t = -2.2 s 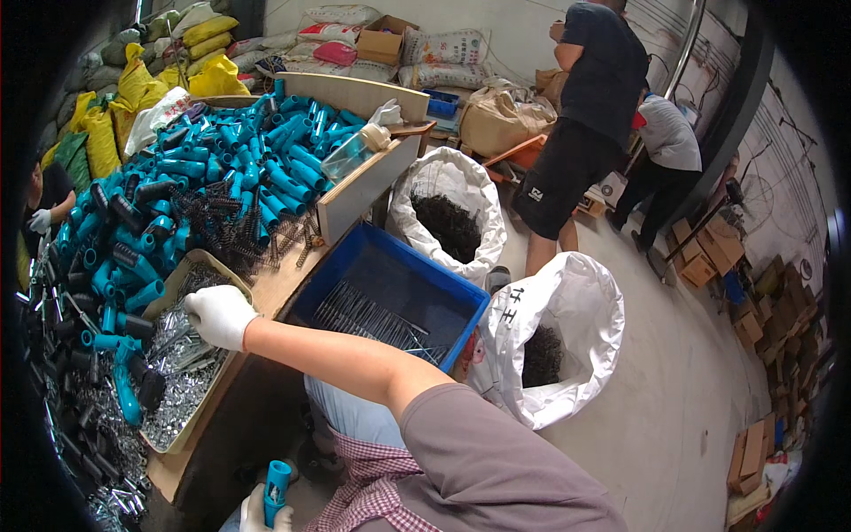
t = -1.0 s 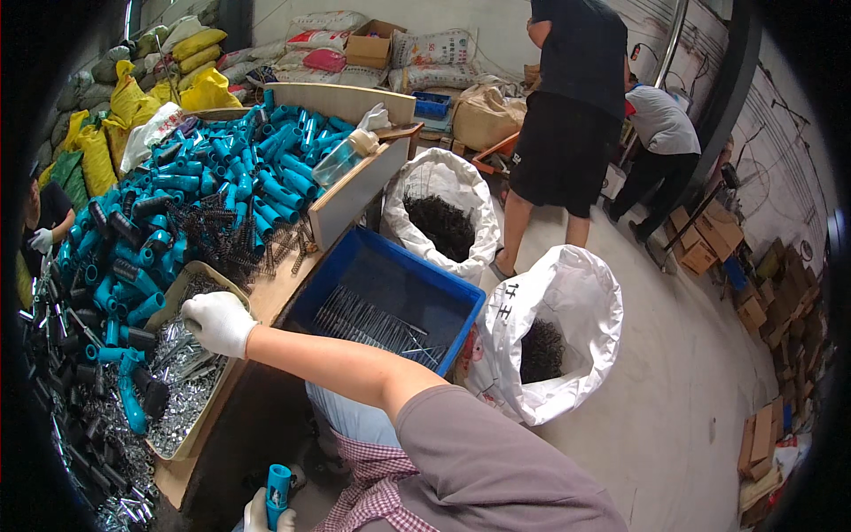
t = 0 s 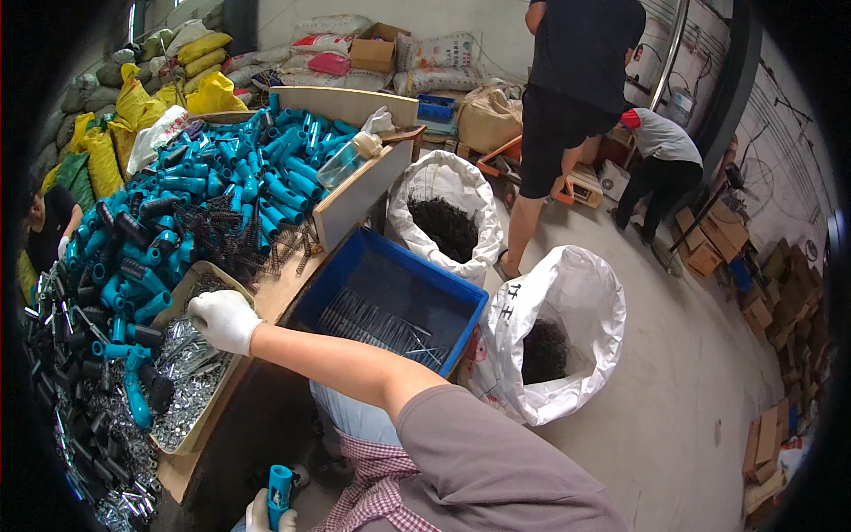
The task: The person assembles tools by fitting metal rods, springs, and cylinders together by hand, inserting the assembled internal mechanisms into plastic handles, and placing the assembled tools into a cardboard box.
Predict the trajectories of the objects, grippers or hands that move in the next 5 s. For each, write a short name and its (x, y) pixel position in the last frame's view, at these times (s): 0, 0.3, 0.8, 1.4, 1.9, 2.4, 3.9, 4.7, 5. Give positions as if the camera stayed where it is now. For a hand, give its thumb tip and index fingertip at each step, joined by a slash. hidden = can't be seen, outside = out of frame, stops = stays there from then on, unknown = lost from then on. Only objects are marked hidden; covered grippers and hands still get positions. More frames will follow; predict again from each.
right hand: (197, 321)/(199, 317) (197, 321)/(200, 318) (197, 321)/(199, 316) (199, 320)/(201, 317) (198, 320)/(198, 316) (198, 319)/(199, 317) (201, 344)/(200, 334) (203, 329)/(203, 326) (203, 343)/(198, 341)

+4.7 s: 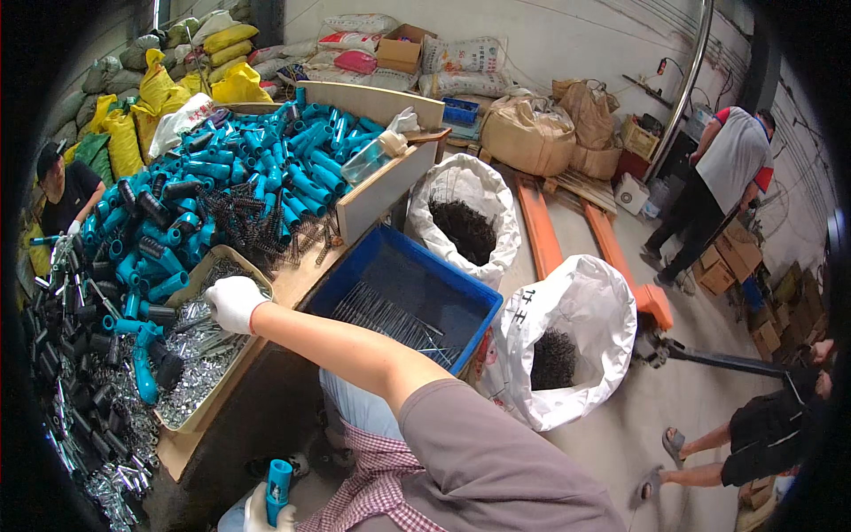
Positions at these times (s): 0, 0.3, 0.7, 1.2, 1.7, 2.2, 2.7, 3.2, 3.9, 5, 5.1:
teal tool body with metal barrel: (278, 489) (279, 490) (277, 497) (286, 497) (270, 498) (271, 505) (264, 513) (262, 494) (246, 505) (241, 492) (244, 491)
left hand: (286, 505)/(262, 485) (285, 507)/(261, 486) (285, 509)/(260, 490) (298, 517)/(276, 499) (288, 516)/(257, 500) (286, 525)/(239, 497) (276, 522)/(228, 484) (277, 518)/(248, 495) (253, 517)/(240, 498) (262, 511)/(243, 494) (268, 511)/(245, 496)
right hand: (218, 311)/(218, 309) (217, 325)/(211, 323) (214, 330)/(213, 326) (210, 316)/(207, 315) (210, 362)/(208, 351) (253, 490)/(253, 488) (286, 506)/(275, 491) (200, 404)/(201, 395) (191, 361)/(190, 361) (259, 490)/(247, 477) (259, 491)/(249, 477)

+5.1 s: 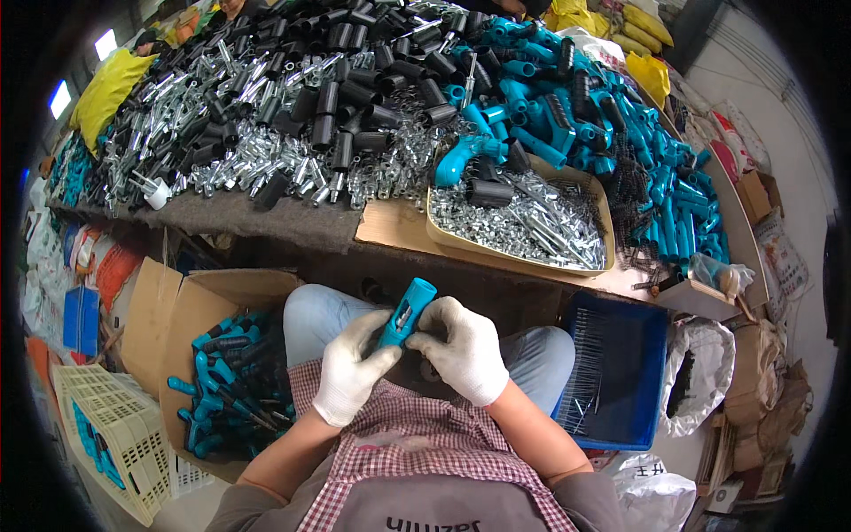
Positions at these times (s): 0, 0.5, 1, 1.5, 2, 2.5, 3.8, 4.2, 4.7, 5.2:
teal tool body with metal barrel: (403, 321) (409, 334) (419, 329) (403, 323) (408, 327) (444, 352) (380, 334) (396, 353) (402, 361) (403, 354)
black plastic sleeve: (489, 193) (489, 193) (489, 193) (492, 193) (507, 229) (491, 288) (435, 320) (431, 335) (414, 357) (416, 350)
left hand: (395, 354)/(390, 320) (396, 364)/(405, 336) (410, 357)/(412, 325) (391, 341)/(403, 316) (397, 350)/(408, 320) (426, 380)/(436, 357) (364, 328)/(387, 324) (415, 365)/(420, 339) (414, 383)/(408, 340) (418, 381)/(412, 337)
right hand: (415, 339)/(429, 324) (416, 345)/(424, 334) (414, 337)/(413, 312) (499, 201)/(495, 177) (523, 236)/(506, 212) (526, 291)/(481, 256) (431, 309)/(427, 274) (428, 342)/(443, 331) (588, 225)/(587, 222) (572, 212)/(580, 208)

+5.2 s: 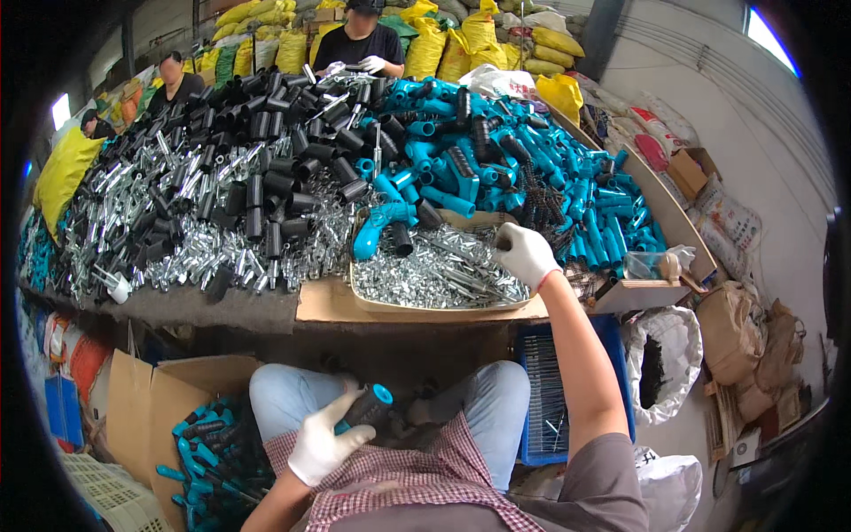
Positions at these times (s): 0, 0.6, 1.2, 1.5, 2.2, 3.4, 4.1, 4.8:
teal tool body with metal barrel: (359, 414) (351, 420) (342, 411) (338, 407) (336, 407) (331, 476) (278, 361) (321, 397)
black plastic sleeve: (367, 408) (370, 411) (356, 399) (350, 396) (350, 395) (372, 457) (322, 388) (335, 438)
teal pistol-grip handle: (376, 222) (376, 222) (425, 201) (450, 190) (432, 335) (416, 434) (370, 415) (349, 450)
left hand: (377, 436)/(364, 398) (376, 435)/(362, 390) (367, 431)/(345, 384) (366, 425)/(342, 380) (367, 424)/(341, 380) (356, 470)/(373, 451) (264, 347)/(281, 330) (344, 429)/(350, 413)
right hand: (493, 252)/(501, 246) (360, 381)/(368, 368) (376, 245)/(370, 243) (468, 192)/(480, 169) (453, 362)/(455, 331) (426, 452)/(394, 450) (369, 430)/(353, 374) (367, 424)/(352, 425)

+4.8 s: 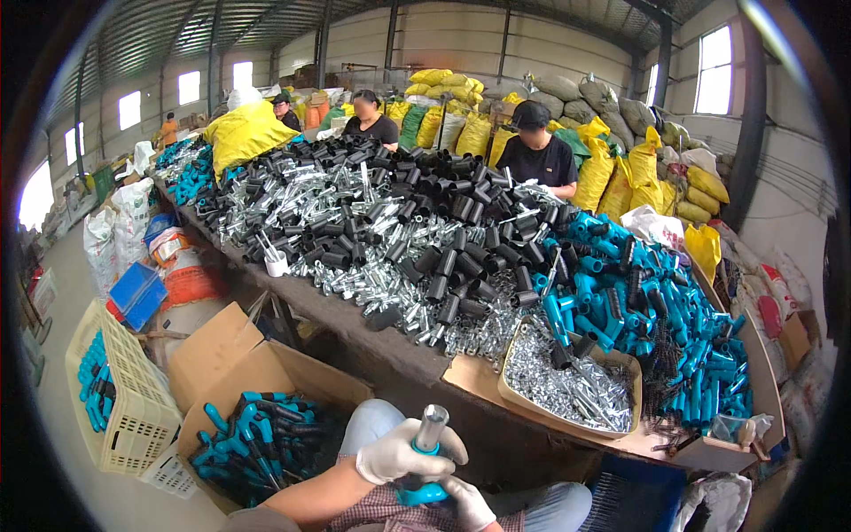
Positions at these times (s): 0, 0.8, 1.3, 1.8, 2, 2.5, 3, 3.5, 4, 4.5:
teal tool body with metal barrel: (427, 443) (455, 462) (413, 441) (431, 418) (392, 400) (377, 387) (389, 380) (481, 441) (471, 456) (460, 467)
black plastic sleeve: (418, 479) hidden hidden (437, 462) (441, 448) (423, 435) (422, 435) (471, 478) (470, 495) hidden
teal pistol-grip handle: (424, 493) (477, 506) (449, 480) (451, 468) (460, 475) (456, 448) (445, 477) (463, 506) (473, 522) (516, 514)
small silver metal cylinder: hidden hidden hidden hidden hidden hidden hidden hidden (423, 353) (436, 422)
left hand: (448, 471)/(460, 461) (491, 488)/(496, 475) (456, 451)/(459, 437) (462, 435)/(468, 417) (426, 407)/(426, 390) (404, 392)/(408, 372) (390, 374)/(403, 369) (421, 340)/(416, 333) (419, 353)/(420, 348) (440, 437)/(439, 423)
right hand: (442, 484)/(425, 479) (457, 470)/(431, 473) (453, 477)/(437, 478) (473, 472)/(464, 459) (445, 488)/(433, 478) (478, 473)/(480, 445) (472, 484)/(415, 466) (470, 452)/(461, 441) (459, 467)/(471, 438) (450, 479)/(461, 450)

